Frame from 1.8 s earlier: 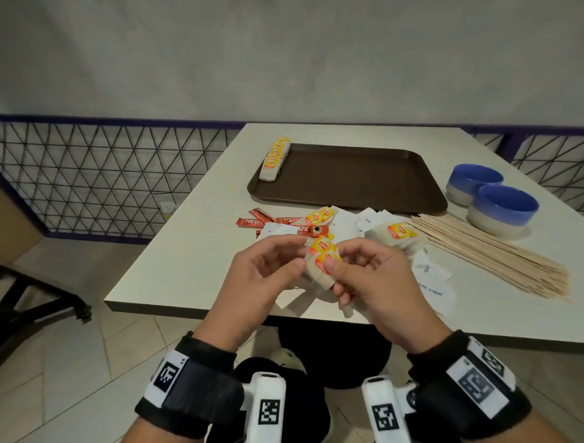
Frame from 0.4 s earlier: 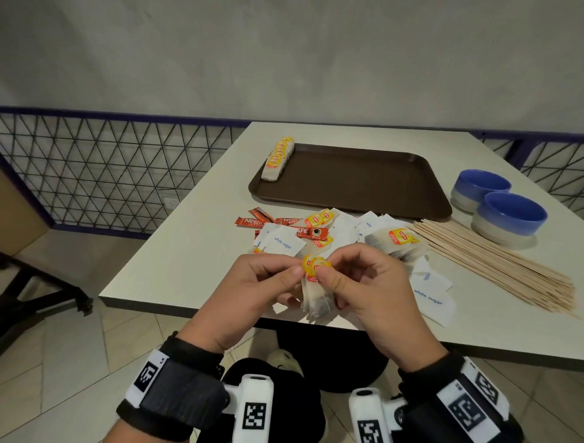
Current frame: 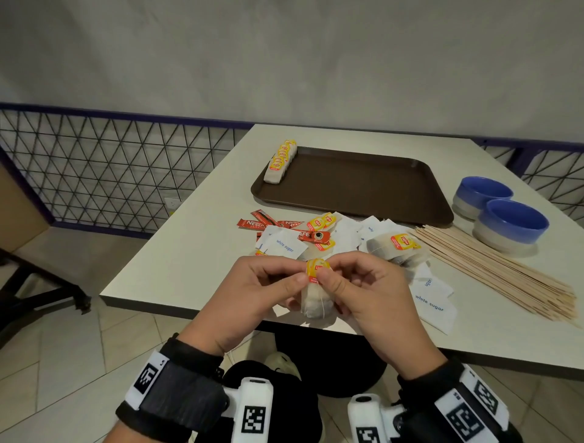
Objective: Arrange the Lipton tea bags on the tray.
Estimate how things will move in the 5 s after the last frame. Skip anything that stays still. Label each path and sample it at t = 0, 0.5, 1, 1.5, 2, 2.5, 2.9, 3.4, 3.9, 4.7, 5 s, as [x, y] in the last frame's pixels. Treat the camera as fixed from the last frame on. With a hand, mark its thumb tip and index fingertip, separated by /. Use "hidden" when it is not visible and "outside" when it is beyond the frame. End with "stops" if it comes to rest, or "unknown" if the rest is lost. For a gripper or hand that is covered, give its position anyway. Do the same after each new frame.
Lipton tea bag with yellow tag: [317, 290] [317, 291] [316, 289] [312, 285] [311, 294] [279, 168] [265, 174] [270, 182] [268, 180] [274, 184] [274, 184]
left hand: [306, 278]/[317, 271] [307, 274]/[315, 273] [301, 274]/[312, 273] [301, 274]/[313, 272] [306, 278]/[315, 283] [207, 229]/[218, 227] [215, 234]/[221, 238] [205, 233]/[221, 236] [189, 227]/[222, 240] [211, 234]/[222, 236] [249, 246]/[249, 249]
right hand: [323, 273]/[322, 268] [319, 276]/[329, 280] [324, 274]/[328, 277] [325, 278]/[326, 273] [315, 283]/[312, 271] [280, 169]/[281, 168] [269, 175]/[269, 172] [267, 181]/[274, 180] [269, 189]/[272, 187] [286, 200]/[289, 199] [311, 218]/[324, 218]

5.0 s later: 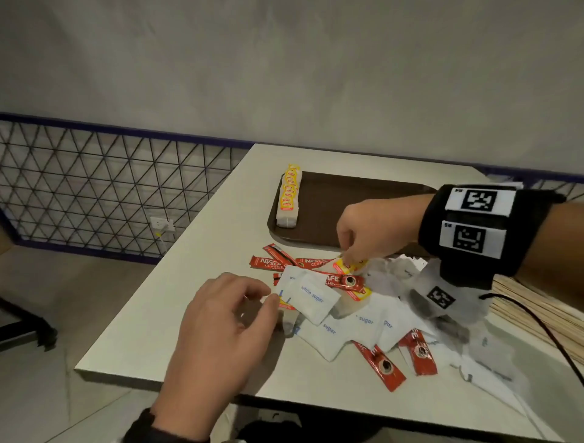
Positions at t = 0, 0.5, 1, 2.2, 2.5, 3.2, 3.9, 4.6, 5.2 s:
Lipton tea bag with yellow tag: [287, 317] [282, 315] [242, 284] [330, 313] [333, 319] [342, 338] [344, 343] [329, 320] [321, 320]
Lipton tea bag with yellow tag: [350, 266] [346, 259] [383, 292] [365, 372] [369, 370] [375, 366] [375, 367] [385, 347] hidden
left hand: [273, 300]/[274, 304] [305, 319]/[275, 318] [246, 295]/[242, 286] [343, 323]/[337, 303] [344, 337]/[342, 313] [338, 337]/[343, 353] [345, 341]/[356, 345] [338, 319]/[341, 335] [320, 303]/[336, 317]
right hand: [339, 259]/[352, 259] [347, 256]/[353, 255] [388, 286]/[387, 284] [363, 338]/[359, 342] [366, 329]/[367, 338] [372, 326]/[373, 338] [368, 335]/[369, 338] [389, 335]/[391, 330] [329, 311]/[320, 293]

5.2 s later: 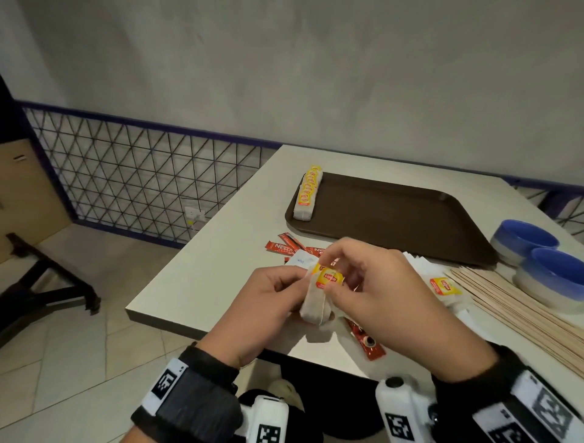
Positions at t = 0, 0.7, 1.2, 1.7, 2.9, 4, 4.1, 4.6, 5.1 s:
Lipton tea bag with yellow tag: [318, 293] [317, 288] [333, 250] hidden hidden [327, 177] stops
Lipton tea bag with yellow tag: [340, 256] [340, 256] [340, 256] [340, 256] [340, 256] [340, 256] [340, 256] [338, 249] [352, 248]
left hand: [317, 277]/[330, 291] [317, 282]/[332, 284] [320, 299]/[316, 268] unknown
right hand: [323, 283]/[316, 267] [325, 274]/[323, 280] [334, 250]/[334, 251] unknown

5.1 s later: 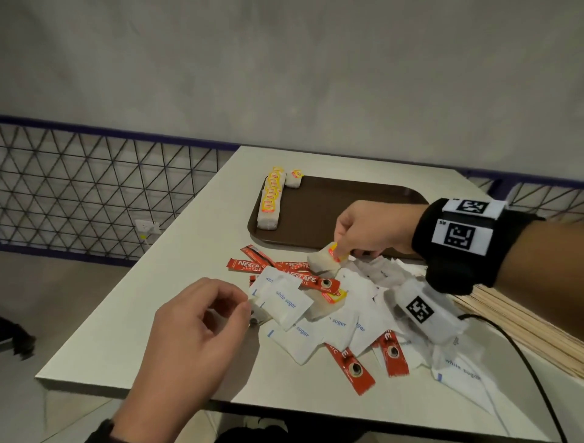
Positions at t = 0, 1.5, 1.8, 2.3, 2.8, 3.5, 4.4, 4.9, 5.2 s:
Lipton tea bag with yellow tag: [326, 258] [315, 233] [285, 285] [260, 291] [256, 283] [271, 290] [275, 298] [269, 292] [266, 294]
left hand: [244, 311]/[249, 316] [251, 304]/[253, 309] [300, 312]/[282, 268] [253, 285]/[264, 278] [243, 279]/[257, 269] [250, 295]/[245, 279] [260, 294]/[272, 300] [252, 291]/[263, 297] [252, 292]/[264, 294]
right hand: [334, 256]/[339, 252] [318, 224]/[317, 221] [291, 272]/[282, 251] [274, 275]/[256, 247] [258, 280]/[262, 279] [296, 275]/[292, 280] [277, 280]/[268, 275] [294, 277]/[281, 271] [270, 287]/[278, 288]

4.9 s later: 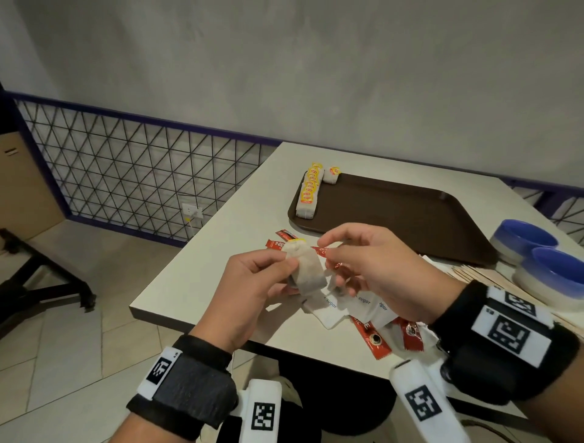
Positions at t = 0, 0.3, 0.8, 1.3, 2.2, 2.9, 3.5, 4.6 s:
Lipton tea bag with yellow tag: [306, 266] [304, 267] [304, 271] [309, 261] [282, 255] [260, 247] stops
left hand: [292, 263]/[301, 268] [293, 262]/[302, 267] [300, 265]/[308, 263] [316, 284]/[316, 262] [281, 245]/[294, 251] [235, 226]/[264, 225] [236, 225]/[268, 230] [234, 226]/[262, 222]
right hand: [328, 256]/[318, 249] [308, 260]/[315, 262] [318, 254]/[313, 254] [320, 243]/[312, 238] [314, 274]/[314, 266] [309, 274]/[294, 279] [306, 260]/[282, 263] [254, 264]/[258, 281]

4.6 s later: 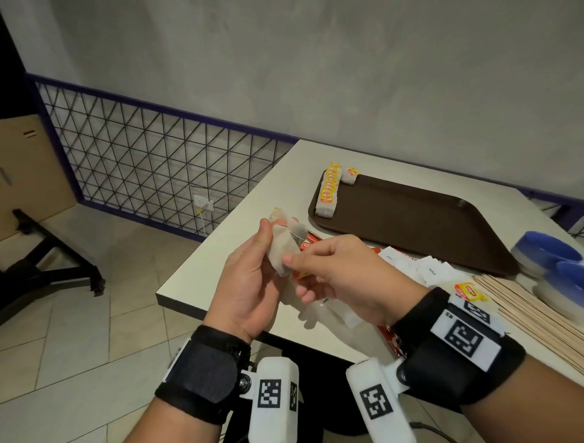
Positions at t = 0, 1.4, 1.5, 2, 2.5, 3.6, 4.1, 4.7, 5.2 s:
Lipton tea bag with yellow tag: [285, 245] [323, 254] [323, 253] [316, 246] [309, 242] [314, 249] [322, 256] [312, 248] [315, 255]
left hand: [264, 221]/[289, 218] [304, 243]/[318, 247] [305, 238]/[320, 251] [311, 245]/[318, 254] [304, 239]/[314, 248] [313, 247]/[322, 248] [324, 261]/[334, 266] [307, 244]/[316, 257] [314, 254]/[320, 260]
right hand: [284, 260]/[285, 277] [323, 268]/[318, 283] [323, 266]/[316, 281] [330, 296]/[321, 288] [329, 294]/[329, 267] [333, 250]/[327, 253] [329, 238]/[325, 238] [357, 270]/[352, 273] [378, 253]/[367, 254]

